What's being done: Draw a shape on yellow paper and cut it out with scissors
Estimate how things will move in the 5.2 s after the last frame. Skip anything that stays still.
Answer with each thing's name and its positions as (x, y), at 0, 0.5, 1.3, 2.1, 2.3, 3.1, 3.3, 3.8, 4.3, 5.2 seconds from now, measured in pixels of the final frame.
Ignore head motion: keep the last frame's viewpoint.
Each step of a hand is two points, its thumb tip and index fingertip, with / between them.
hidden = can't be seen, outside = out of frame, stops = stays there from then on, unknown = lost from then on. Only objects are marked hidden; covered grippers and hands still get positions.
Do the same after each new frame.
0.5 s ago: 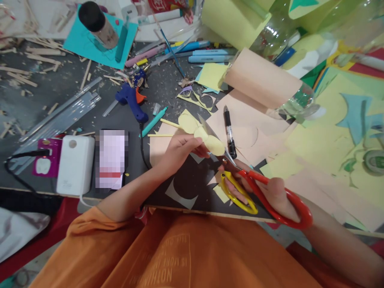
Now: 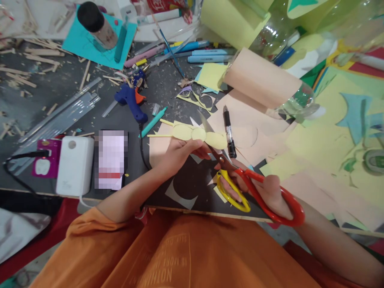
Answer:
scissors with red and yellow handles: (231, 167) (230, 166) (231, 166) (237, 167) (239, 167) (242, 169) (241, 169) (240, 169) (239, 169) (241, 172)
left hand: (204, 141)/(210, 153) (206, 143)/(209, 155) (207, 141)/(209, 156) (206, 142)/(210, 156) (206, 141)/(208, 156) (203, 139)/(201, 150) (206, 136)/(197, 150) (208, 137)/(198, 153) (206, 135)/(197, 152) (204, 134)/(205, 150)
right hand: (276, 176)/(213, 170) (276, 175)/(215, 170) (275, 172)/(218, 171) (267, 175)/(219, 173) (271, 175)/(225, 177) (268, 179)/(224, 170) unknown

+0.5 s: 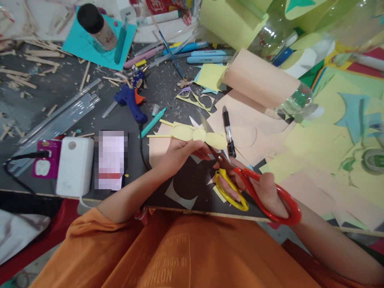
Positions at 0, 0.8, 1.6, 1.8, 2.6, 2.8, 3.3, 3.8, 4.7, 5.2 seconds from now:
scissors with red and yellow handles: (229, 166) (230, 166) (236, 167) (238, 167) (241, 169) (241, 169) (239, 169) (238, 169) (240, 172) hidden
left hand: (206, 143)/(208, 155) (206, 141)/(208, 156) (206, 142)/(209, 156) (206, 141)/(207, 156) (202, 139)/(200, 150) (205, 136)/(197, 150) (207, 137)/(198, 153) (205, 135)/(196, 152) (204, 134)/(205, 150) (203, 136)/(201, 150)
right hand: (275, 174)/(215, 170) (274, 172)/(217, 171) (266, 174)/(219, 173) (270, 174)/(224, 177) (267, 178)/(223, 170) unknown

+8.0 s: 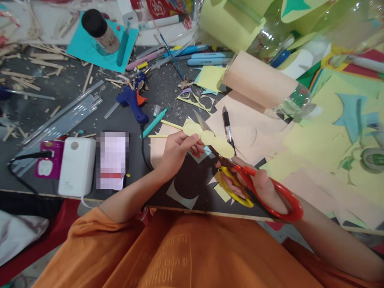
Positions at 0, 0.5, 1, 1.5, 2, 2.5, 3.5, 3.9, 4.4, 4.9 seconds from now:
scissors with red and yellow handles: (232, 166) (232, 165) (236, 166) (238, 169) (236, 166) (240, 168) (247, 170) (252, 172) (275, 145) (286, 135)
yellow paper cutout with three rounded lobes: (208, 138) (207, 139) (206, 142) (205, 147) (207, 151) (202, 153) (197, 154) (198, 156) (191, 132) (197, 130)
left hand: (200, 136)/(199, 147) (200, 136)/(198, 149) (200, 134)/(197, 147) (201, 134)/(197, 147) (204, 137)/(199, 151) (201, 137)/(194, 150) (205, 141)/(205, 152) (209, 144)/(206, 154) (184, 117)/(197, 121) (191, 123)/(183, 125)
right hand: (264, 172)/(217, 171) (259, 172)/(221, 172) (249, 174)/(221, 173) (267, 179)/(220, 173) (256, 173)/(229, 179) (256, 177)/(225, 174) (262, 184)/(232, 174) (265, 185)/(239, 180) (275, 158)/(273, 144) (264, 148)/(264, 149)

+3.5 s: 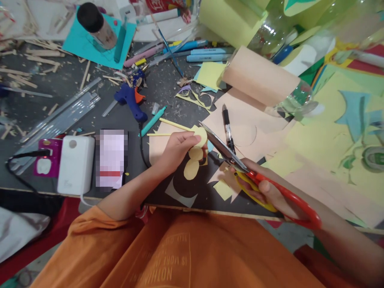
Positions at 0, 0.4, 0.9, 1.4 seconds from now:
scissors with red and yellow handles: (246, 170) (251, 171) (275, 144) (287, 134)
yellow paper cutout with three rounded lobes: (196, 153) (197, 155) (190, 130) (196, 129)
left hand: (204, 140)/(204, 151) (208, 142)/(205, 153) (183, 115)/(196, 120) (190, 121)/(182, 123)
right hand: (261, 184)/(231, 173) (264, 185)/(238, 179) (275, 157)/(274, 142) (264, 146)/(264, 148)

